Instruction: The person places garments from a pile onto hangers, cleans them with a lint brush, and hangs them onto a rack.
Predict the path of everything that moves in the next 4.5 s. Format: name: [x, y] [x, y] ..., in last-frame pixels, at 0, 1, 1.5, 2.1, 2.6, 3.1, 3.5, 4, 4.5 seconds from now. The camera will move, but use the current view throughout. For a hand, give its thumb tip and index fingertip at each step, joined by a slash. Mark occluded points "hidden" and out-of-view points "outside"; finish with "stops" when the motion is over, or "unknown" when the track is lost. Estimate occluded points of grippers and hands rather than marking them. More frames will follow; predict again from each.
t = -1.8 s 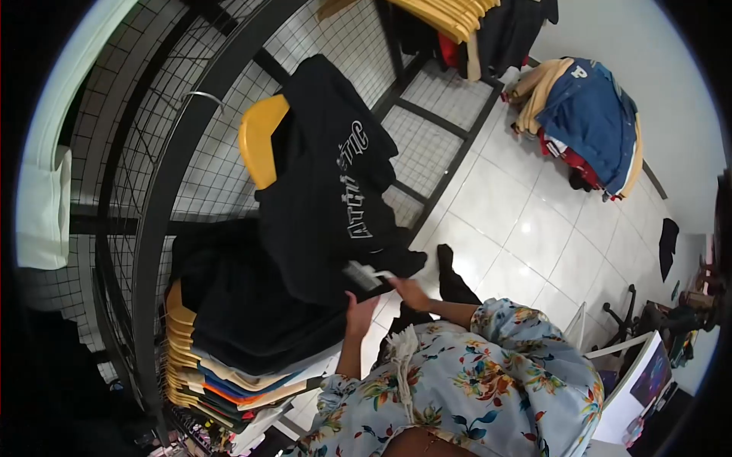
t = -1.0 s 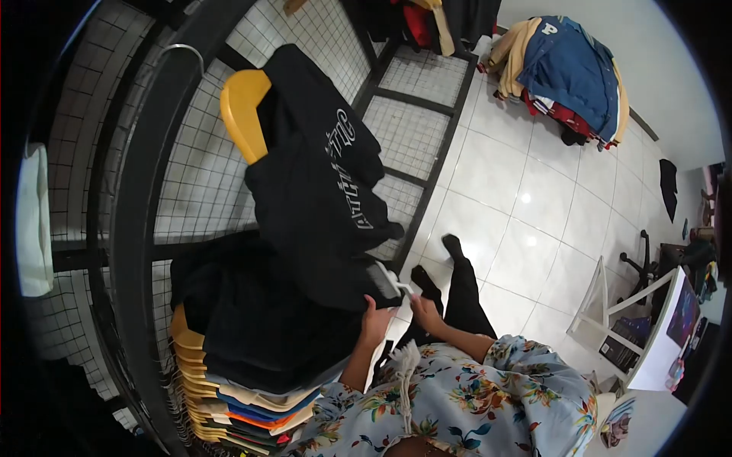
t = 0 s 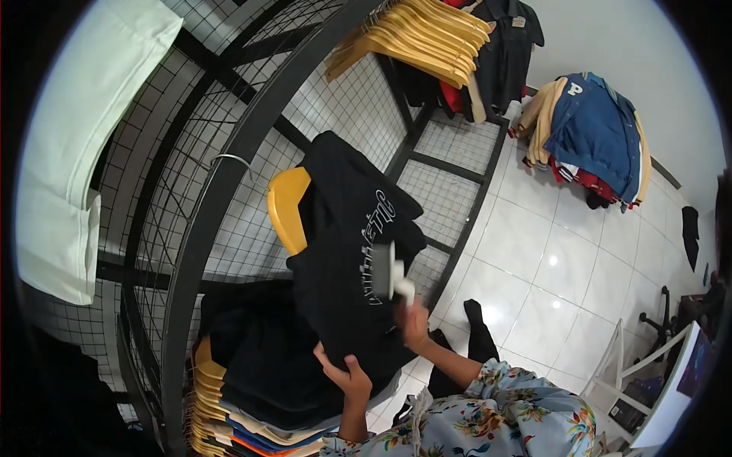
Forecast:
black lettered sweatshirt: [352, 257] [354, 227] [354, 233] [346, 237] [345, 241] [350, 240] [352, 231] [350, 230] [357, 220]
wooden hanger: [282, 197] [285, 197] [283, 205] [282, 208] [293, 212] [293, 221] [284, 243] [272, 262] [275, 254]
white lint brush: [396, 278] [368, 246] [369, 248] [386, 237] [397, 208] [417, 210] [386, 188] [395, 195] [383, 177]
left hand: [349, 352]/[329, 337] [363, 322]/[348, 315] [363, 325]/[354, 324] [337, 323]/[332, 329] [327, 325]/[324, 342] [326, 322]/[322, 340] [326, 325]/[322, 336] [334, 324]/[328, 334] [345, 314]/[335, 319]
right hand: [403, 300]/[400, 309] [389, 263]/[385, 274] [397, 265]/[398, 275] [388, 235]/[396, 247] [395, 216]/[401, 228] [419, 216]/[423, 228] [394, 191]/[398, 196] [403, 198]/[409, 203] [407, 188]/[405, 201]

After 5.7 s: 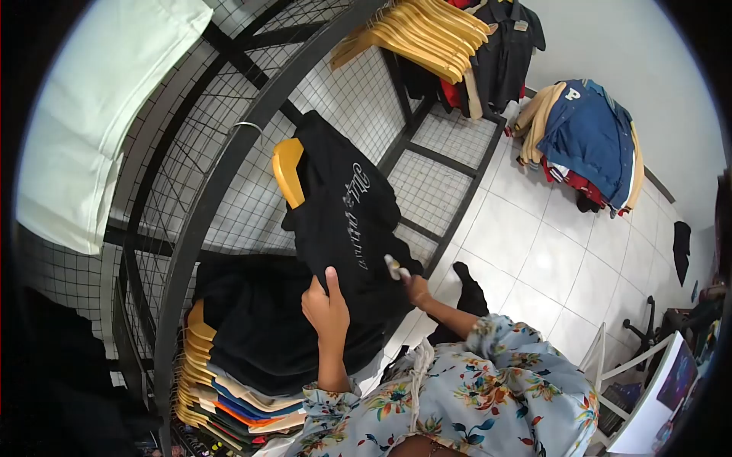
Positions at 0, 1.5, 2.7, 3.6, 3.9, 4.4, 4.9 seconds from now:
black lettered sweatshirt: [345, 223] [361, 193] [373, 199] [374, 224] [379, 223] [371, 216] [362, 217]
wooden hanger: [284, 160] [281, 168] [280, 163] [281, 171] [283, 173] [274, 190] [271, 221]
white lint brush: [397, 270] [455, 127] [420, 244] [410, 243] [412, 272] [390, 223] [364, 167]
left hand: [329, 268]/[332, 281] [336, 219]/[283, 230] [404, 252]/[340, 230] [375, 306]/[328, 262] [368, 311]/[334, 263] [367, 324]/[331, 278] [366, 333]/[326, 291]
right hand: [402, 274]/[408, 280] [484, 136]/[483, 156] [444, 258]/[443, 268] [419, 258]/[419, 262] [416, 274]/[420, 281] [387, 246]/[386, 237] [384, 179]/[383, 187]

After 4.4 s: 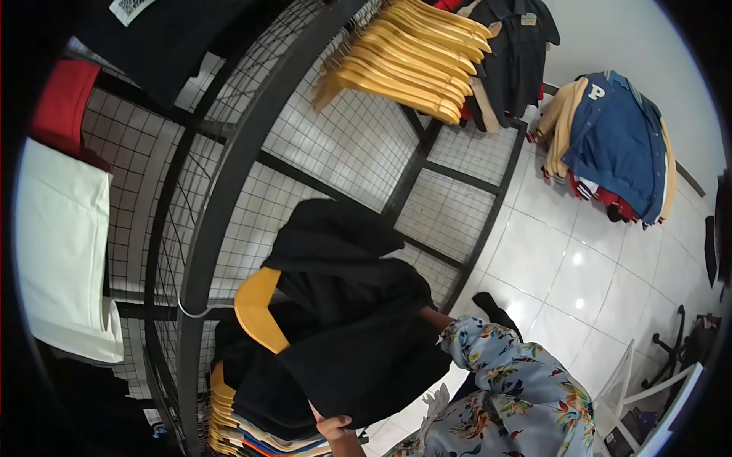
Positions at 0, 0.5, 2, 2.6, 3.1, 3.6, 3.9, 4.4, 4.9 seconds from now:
black lettered sweatshirt: [355, 314] [352, 302] [333, 311] [330, 347] [335, 340] [334, 332] [324, 324] [325, 315] [312, 303]
wooden hanger: [252, 300] [261, 316] [257, 292] [245, 300] [245, 299] [253, 289] [255, 288] [258, 289] [263, 292]
white lint brush: [395, 282] [361, 229] [429, 286] [427, 324] [433, 342] [436, 283] [377, 299] [328, 213] [323, 187]
left hand: [344, 425]/[316, 377] [349, 424]/[318, 380] [336, 411]/[307, 362] [350, 403]/[308, 357] [366, 389]/[317, 352] [358, 391]/[314, 351] [368, 387]/[323, 350] [352, 395]/[314, 352] [344, 402]/[314, 353]
right hand: [397, 297]/[397, 286] [382, 242]/[383, 247] [427, 294]/[428, 296] [448, 342]/[448, 352] [456, 363]/[458, 370] [457, 314]/[462, 321] [400, 331]/[410, 329] [362, 234]/[370, 251] [334, 199]/[344, 214]

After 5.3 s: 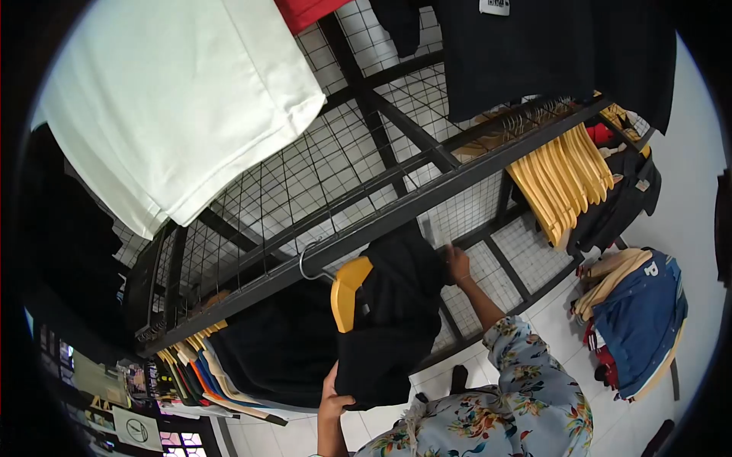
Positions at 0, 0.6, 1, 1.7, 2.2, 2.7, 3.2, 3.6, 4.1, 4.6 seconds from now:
black lettered sweatshirt: [391, 314] [393, 321] [401, 311] [401, 300] [405, 300] [418, 316] [381, 337] [329, 342] [325, 341] [317, 342]
wooden hanger: [345, 286] [342, 285] [350, 282] [344, 279] [342, 281] [346, 335] [288, 352] [229, 323] stops
white lint brush: [453, 244] [472, 267] [455, 342] [429, 217] [381, 152] [397, 151] stops
left hand: [351, 405]/[350, 354] [351, 406]/[351, 354] [362, 405]/[357, 355] [360, 305]/[345, 273] [354, 302]/[338, 274] [361, 351]/[342, 319] [303, 355]/[296, 337] [232, 324]/[229, 311] [226, 317]/[230, 315] [244, 313]/[245, 307]
right hand: [446, 245]/[449, 253] [473, 286]/[471, 295] [466, 341]/[474, 334] [496, 273]/[496, 240] [407, 172]/[411, 157] [309, 352]/[298, 296] [260, 348]/[243, 324] [225, 328]/[221, 314] [205, 308]/[205, 303] [238, 327]/[239, 319]

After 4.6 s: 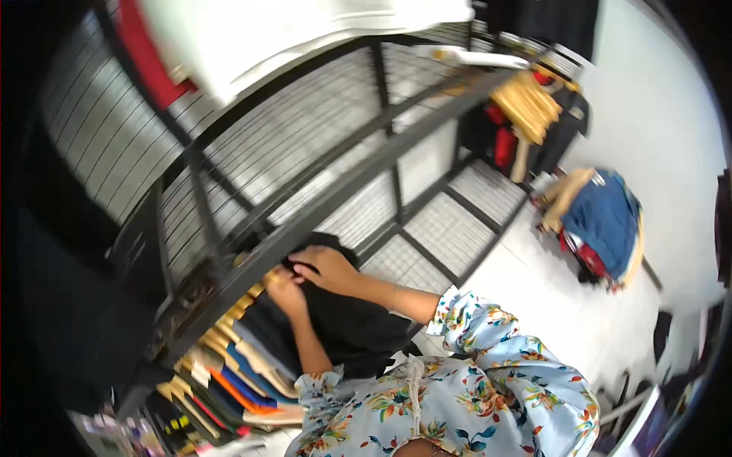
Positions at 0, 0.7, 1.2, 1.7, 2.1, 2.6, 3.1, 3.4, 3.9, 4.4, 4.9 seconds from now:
black lettered sweatshirt: [337, 308] [340, 285] stops
wooden hanger: [272, 278] [266, 262] stops
left hand: [282, 268]/[279, 264] [388, 310]/[370, 296] [434, 378]/[428, 364] [388, 379]/[382, 368] [460, 413]/[452, 403] [443, 409]/[447, 403] [529, 334]/[522, 324] [561, 300]/[555, 291] [584, 278]/[576, 274] [607, 213]/[604, 207] [611, 186]/[612, 177]
right hand: [302, 269]/[299, 259] [506, 417]/[505, 417] outside outside outside [529, 454]/[530, 452] [571, 395]/[570, 396] [584, 374]/[581, 377] [631, 317]/[628, 320] [632, 234]/[631, 233] [627, 205]/[631, 202]

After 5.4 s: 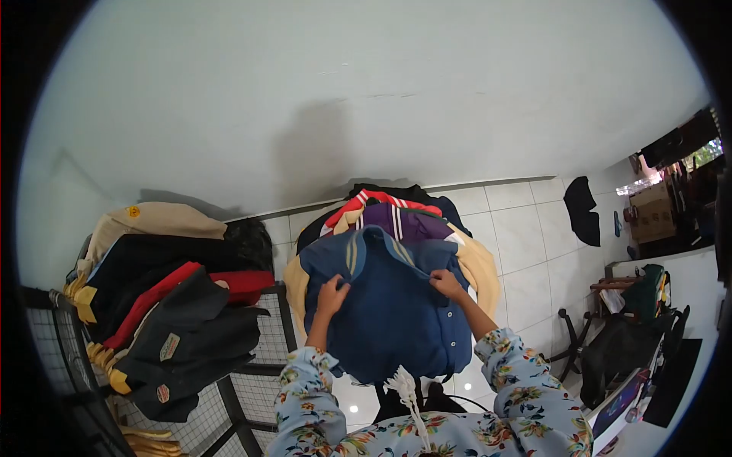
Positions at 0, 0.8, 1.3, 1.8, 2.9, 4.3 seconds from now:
blue varsity jacket: [389, 306] [417, 354] [416, 428] outside outside outside
left hand: [348, 285]/[343, 281] [413, 421]/[405, 420] outside outside unknown
right hand: [430, 281]/[433, 280] [484, 373]/[491, 363] [488, 416]/[489, 408] outside outside outside

